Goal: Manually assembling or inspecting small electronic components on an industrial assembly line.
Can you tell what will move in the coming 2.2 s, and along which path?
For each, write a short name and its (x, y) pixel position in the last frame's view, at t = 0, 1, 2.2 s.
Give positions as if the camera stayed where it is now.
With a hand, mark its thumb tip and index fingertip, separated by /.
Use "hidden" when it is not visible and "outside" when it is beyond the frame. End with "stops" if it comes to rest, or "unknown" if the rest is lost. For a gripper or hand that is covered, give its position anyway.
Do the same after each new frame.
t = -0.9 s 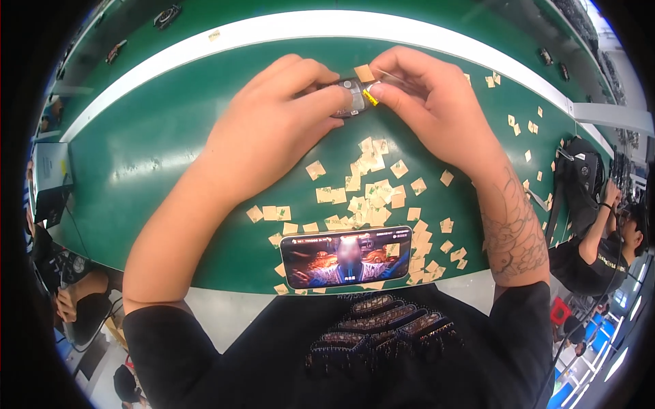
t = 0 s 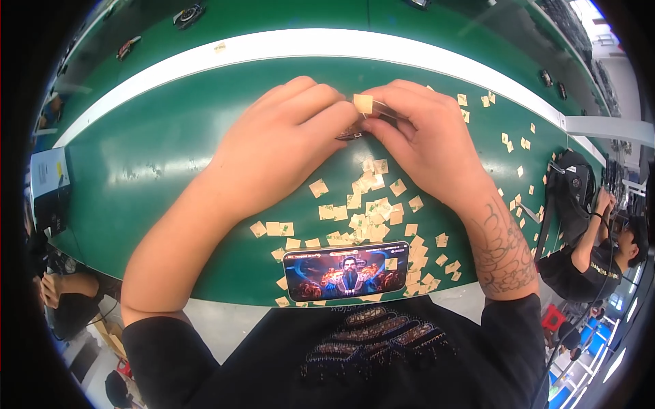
small black electronic device: (346, 125) (345, 123) (349, 111)
metal tweezers with tan adhesive square: (380, 108) (397, 139) (398, 113)
left hand: (331, 144)/(346, 121) (327, 147)/(335, 111) (341, 127)/(344, 101)
right hand: (369, 121)/(361, 102) (370, 139)/(375, 129) (365, 119)/(366, 104)

